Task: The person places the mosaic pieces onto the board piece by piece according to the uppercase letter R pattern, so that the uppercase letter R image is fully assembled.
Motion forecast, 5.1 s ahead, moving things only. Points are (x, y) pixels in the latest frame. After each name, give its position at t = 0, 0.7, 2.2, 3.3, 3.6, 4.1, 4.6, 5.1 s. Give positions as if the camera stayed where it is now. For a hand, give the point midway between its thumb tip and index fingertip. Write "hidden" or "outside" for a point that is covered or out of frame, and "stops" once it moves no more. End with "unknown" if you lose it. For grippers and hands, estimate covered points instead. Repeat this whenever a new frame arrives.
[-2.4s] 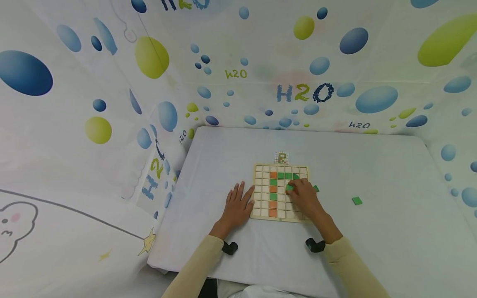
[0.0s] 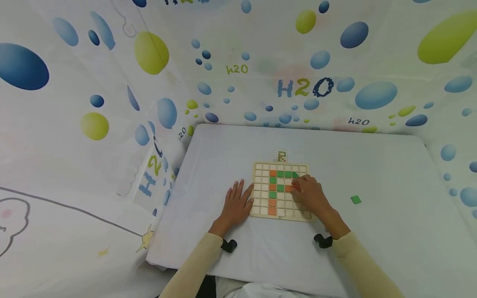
green square tile: (356, 199) hidden (352, 198) (326, 194) (317, 192) (295, 192) (282, 194) (281, 194)
right hand: (287, 187) (335, 188) (346, 199) (319, 193) (310, 191) (289, 192) (275, 195) (275, 197)

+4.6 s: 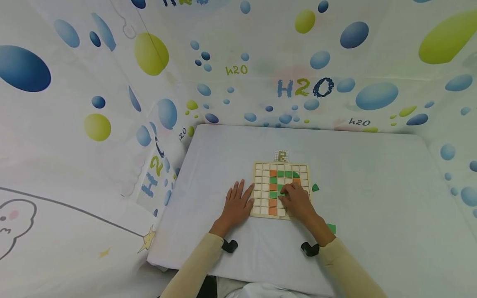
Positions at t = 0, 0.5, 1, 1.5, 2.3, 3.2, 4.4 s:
right hand: (275, 196) (275, 197) (274, 198) (275, 198) (275, 199) (305, 199) (324, 225)

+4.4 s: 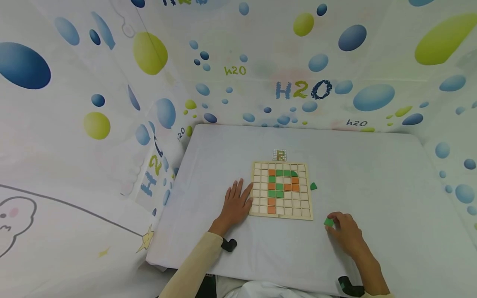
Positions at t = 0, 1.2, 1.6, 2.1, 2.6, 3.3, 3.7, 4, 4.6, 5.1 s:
green square tile: (329, 222) (316, 201) (295, 198) (288, 201) stops
right hand: (323, 224) (309, 201) (289, 199) (282, 204) (279, 206) (282, 204) (283, 205) (283, 205) (285, 202) (290, 190)

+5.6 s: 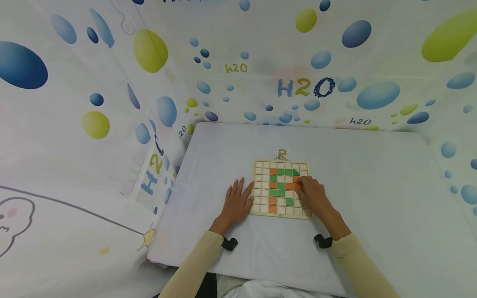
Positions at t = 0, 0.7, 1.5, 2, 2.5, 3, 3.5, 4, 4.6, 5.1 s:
orange square tile: (297, 187) (300, 196) (297, 211) stops
right hand: (291, 187) (292, 196) (291, 210) (291, 216) (305, 194) (307, 189) (309, 185) stops

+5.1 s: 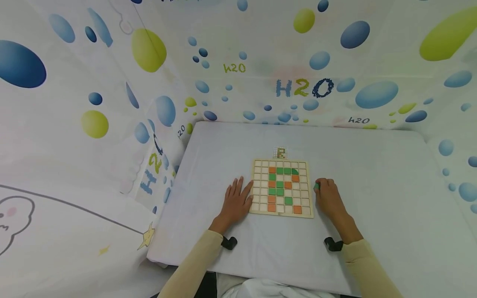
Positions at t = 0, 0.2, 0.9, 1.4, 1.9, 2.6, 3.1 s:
green quarter-circle tile: (317, 186) (317, 186) (311, 178) (313, 174) (317, 181) (304, 182) (296, 186)
right hand: (311, 185) (310, 185) (310, 183) (307, 175) (310, 182) (296, 184) (288, 187)

